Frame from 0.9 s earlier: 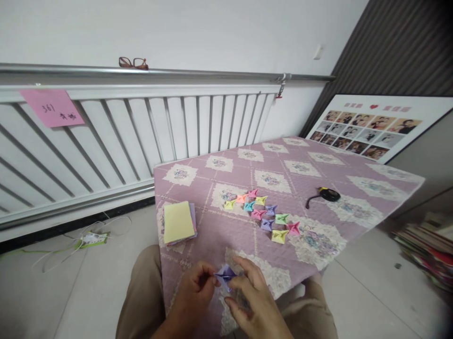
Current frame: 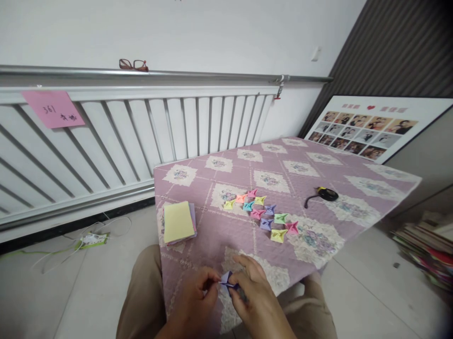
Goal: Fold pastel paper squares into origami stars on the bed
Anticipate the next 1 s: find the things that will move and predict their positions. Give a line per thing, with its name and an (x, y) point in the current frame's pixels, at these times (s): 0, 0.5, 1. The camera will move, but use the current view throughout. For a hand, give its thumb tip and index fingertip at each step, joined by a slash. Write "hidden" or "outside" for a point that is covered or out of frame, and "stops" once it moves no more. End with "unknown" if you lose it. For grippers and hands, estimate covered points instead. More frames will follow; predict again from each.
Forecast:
left hand: (217, 285)/(220, 284) (210, 278)/(216, 276) (207, 276)/(213, 274)
right hand: (237, 286)/(230, 286) (234, 273)/(228, 275) (234, 267)/(223, 256)

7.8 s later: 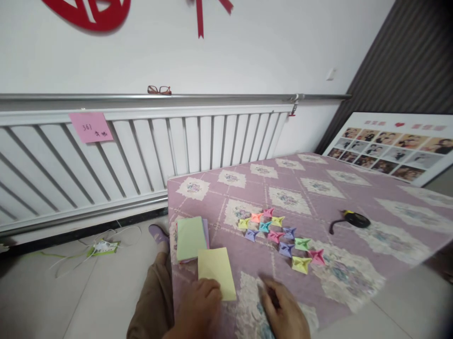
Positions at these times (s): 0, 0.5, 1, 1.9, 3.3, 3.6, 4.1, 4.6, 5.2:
yellow paper square: (216, 274) (231, 316) (232, 316) (229, 308) (229, 307) (227, 304) (226, 304) (227, 302) (228, 311)
left hand: (213, 297)/(220, 299) outside/(229, 335) (207, 324)/(216, 322) (207, 312)/(206, 320) (205, 324)/(213, 321) (208, 323)/(214, 315) (211, 322)/(211, 314) (212, 313)/(211, 310) (209, 322)/(212, 328)
right hand: (263, 293)/(262, 284) (251, 330)/(239, 321) (250, 333)/(241, 327) (241, 314)/(248, 324) outside/(247, 327) (222, 329)/(217, 315) (227, 324)/(221, 315) (227, 320)/(222, 319) (236, 335)/(232, 336)

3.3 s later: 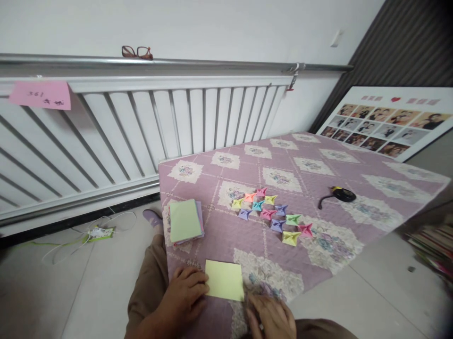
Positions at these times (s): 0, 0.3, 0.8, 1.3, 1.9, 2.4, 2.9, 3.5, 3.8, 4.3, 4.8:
left hand: (202, 296)/(209, 293) (204, 295)/(210, 288) (207, 293)/(207, 287) (208, 286)/(207, 284) (205, 294)/(208, 299) (206, 288)/(205, 294) (203, 287)/(204, 291) (211, 297)/(212, 291) (212, 292)/(210, 292) (212, 285)/(213, 290) (203, 275)/(210, 274)
right hand: (245, 309)/(241, 295) (217, 299)/(213, 288) (222, 295)/(216, 287) (222, 291)/(217, 291) (230, 302)/(227, 303) (230, 291)/(232, 297) (223, 310)/(217, 298) (228, 302)/(227, 302) (228, 301)/(228, 302) (228, 292)/(227, 300) (231, 277)/(235, 282)

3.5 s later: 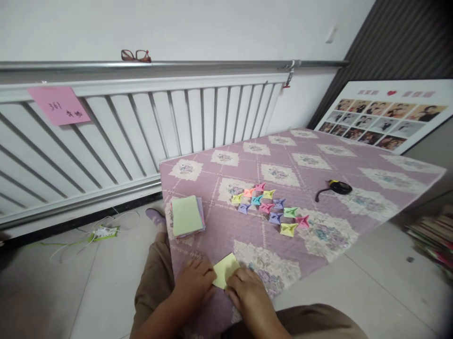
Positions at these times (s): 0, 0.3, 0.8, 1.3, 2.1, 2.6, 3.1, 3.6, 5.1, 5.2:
left hand: (213, 285)/(214, 279) (214, 281)/(213, 280) (214, 273)/(215, 277) (206, 263)/(212, 262) (222, 299)/(223, 282) (222, 298)/(223, 281) (220, 295)/(223, 283) (213, 277)/(215, 281) (211, 289)/(220, 279) (211, 287)/(220, 279)
right hand: (230, 289)/(229, 288) (230, 288)/(229, 288) (229, 279)/(228, 286) (231, 265)/(235, 270) (239, 294)/(228, 281) (235, 295)/(228, 281) (232, 289)/(228, 282) (234, 280)/(234, 283) (236, 274)/(237, 272) (235, 269)/(235, 258)

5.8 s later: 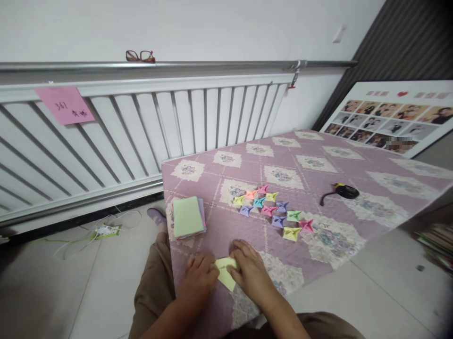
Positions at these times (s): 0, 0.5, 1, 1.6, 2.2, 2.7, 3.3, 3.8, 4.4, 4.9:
left hand: (215, 271)/(216, 274) (229, 295)/(231, 278) (230, 299)/(231, 275) (222, 280)/(224, 278) (220, 270)/(222, 264) (218, 265)/(217, 267) (215, 273)/(219, 270) (216, 279)/(222, 270) (214, 277)/(212, 270) (217, 275)/(212, 270)
right hand: (233, 268)/(231, 260) (237, 264)/(231, 251) (232, 266)/(226, 258) (233, 265)/(229, 262) (232, 265)/(230, 267) (235, 265)/(236, 270) (241, 275)/(234, 270) (231, 291)/(222, 273) (235, 290)/(231, 267) (239, 280)/(232, 268)

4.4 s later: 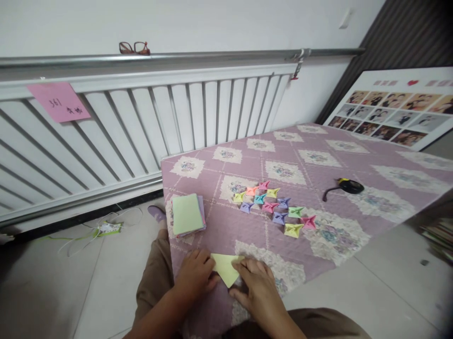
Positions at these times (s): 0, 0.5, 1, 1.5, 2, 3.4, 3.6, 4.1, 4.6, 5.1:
left hand: (215, 274)/(213, 267) (217, 272)/(212, 268) (210, 265)/(211, 269) (210, 269)/(208, 272) (214, 278)/(218, 278) (209, 266)/(207, 272) (208, 266)/(207, 272) (215, 271)/(219, 269) (217, 281)/(220, 276) (204, 278)/(210, 274)
right hand: (236, 287)/(231, 264) (239, 277)/(232, 265) (239, 268)/(238, 275) (240, 270)/(236, 264) (236, 276)/(227, 272) (234, 267)/(239, 277) (234, 266)/(239, 278) (242, 268)/(240, 270) (238, 294)/(225, 278) (233, 280)/(229, 271)

